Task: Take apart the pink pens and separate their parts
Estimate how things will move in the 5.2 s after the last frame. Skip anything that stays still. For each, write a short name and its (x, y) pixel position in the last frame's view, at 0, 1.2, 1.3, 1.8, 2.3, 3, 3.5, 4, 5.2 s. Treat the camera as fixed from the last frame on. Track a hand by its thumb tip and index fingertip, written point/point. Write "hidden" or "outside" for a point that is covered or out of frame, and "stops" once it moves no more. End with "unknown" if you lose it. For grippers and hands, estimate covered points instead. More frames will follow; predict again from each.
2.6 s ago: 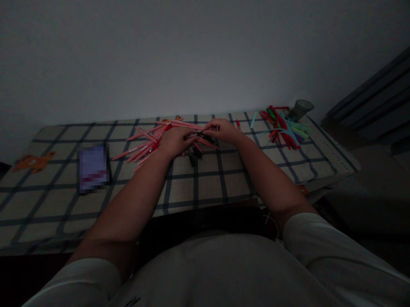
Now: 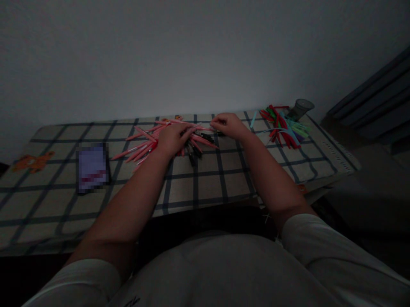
black pen grip: hidden hidden hidden hidden (220, 133) (215, 128) (204, 129) (204, 129) (198, 133)
right hand: (209, 125)/(210, 127) (196, 128)/(196, 127) (199, 128)/(197, 128) (208, 123)/(204, 122) (222, 134)/(222, 133) (215, 133)/(216, 132) (204, 133)/(203, 130) (202, 134)/(202, 131) (198, 137)/(198, 130)

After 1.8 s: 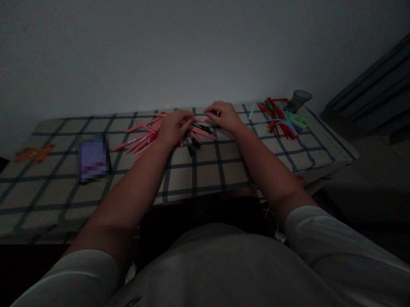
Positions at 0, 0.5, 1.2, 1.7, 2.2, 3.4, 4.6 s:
pen barrel: (191, 118) (189, 117) (192, 122) (191, 124) stops
black pen grip: hidden (218, 125) (213, 121) (202, 121) (202, 121) (196, 125) (197, 124)
left hand: (190, 120)/(194, 116) (192, 119)/(195, 114) (192, 123)/(196, 119) (192, 125)/(194, 120) (192, 124)/(194, 120) (194, 127)/(198, 122) (194, 127)/(200, 122)
right hand: (206, 115)/(202, 115) (220, 127)/(220, 126) (213, 125)/(214, 125) (202, 126)/(201, 123) (200, 126)/(200, 123) (196, 128)/(196, 123) (200, 125)/(201, 124)

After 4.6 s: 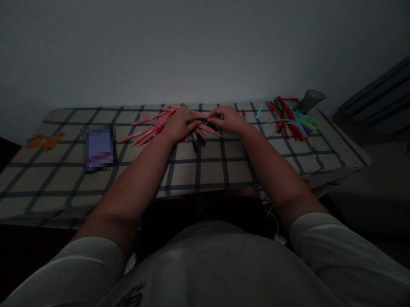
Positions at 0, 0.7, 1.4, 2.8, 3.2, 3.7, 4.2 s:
thin pen refill: hidden (227, 121) (218, 119) stops
right hand: (206, 121)/(207, 120) (230, 124)/(229, 123) (221, 123)/(225, 124) stops

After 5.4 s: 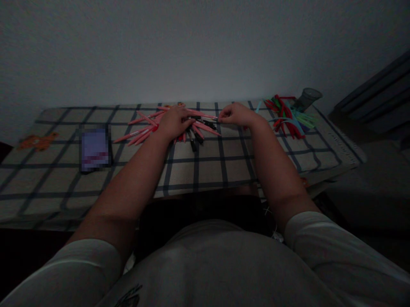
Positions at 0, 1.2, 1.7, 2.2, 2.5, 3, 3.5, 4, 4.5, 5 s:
right hand: (216, 123)/(221, 124) (218, 121)/(221, 123) (216, 123)/(219, 124) (214, 124)/(218, 124) (216, 123)/(218, 124) (203, 122)/(204, 120) (209, 116)/(209, 118) (205, 121)/(205, 122) (206, 120)/(207, 122) (214, 110)/(214, 112)

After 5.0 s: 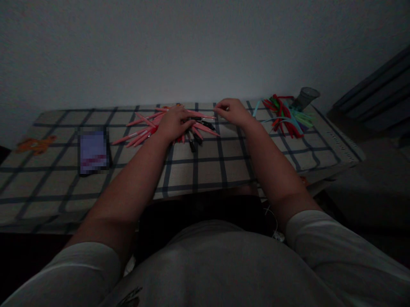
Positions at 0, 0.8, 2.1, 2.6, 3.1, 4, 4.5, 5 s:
small pen tip cone: hidden (222, 115) (204, 120) stops
right hand: (213, 111)/(213, 113) (224, 120)/(224, 121) (206, 123)/(203, 124) (205, 121)/(205, 120) (202, 121)/(202, 119) (203, 120)/(203, 120) stops

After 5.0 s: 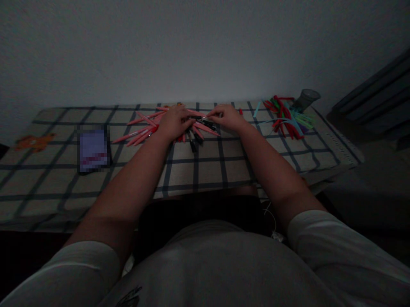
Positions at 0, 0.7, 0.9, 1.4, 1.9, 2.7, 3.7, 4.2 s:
right hand: (206, 119)/(205, 119) (204, 120)/(203, 121) (205, 119)/(205, 119) (204, 121)/(203, 121) (203, 121)/(202, 119) (202, 120)/(204, 122) (223, 117)/(221, 115) (202, 120)/(203, 119)

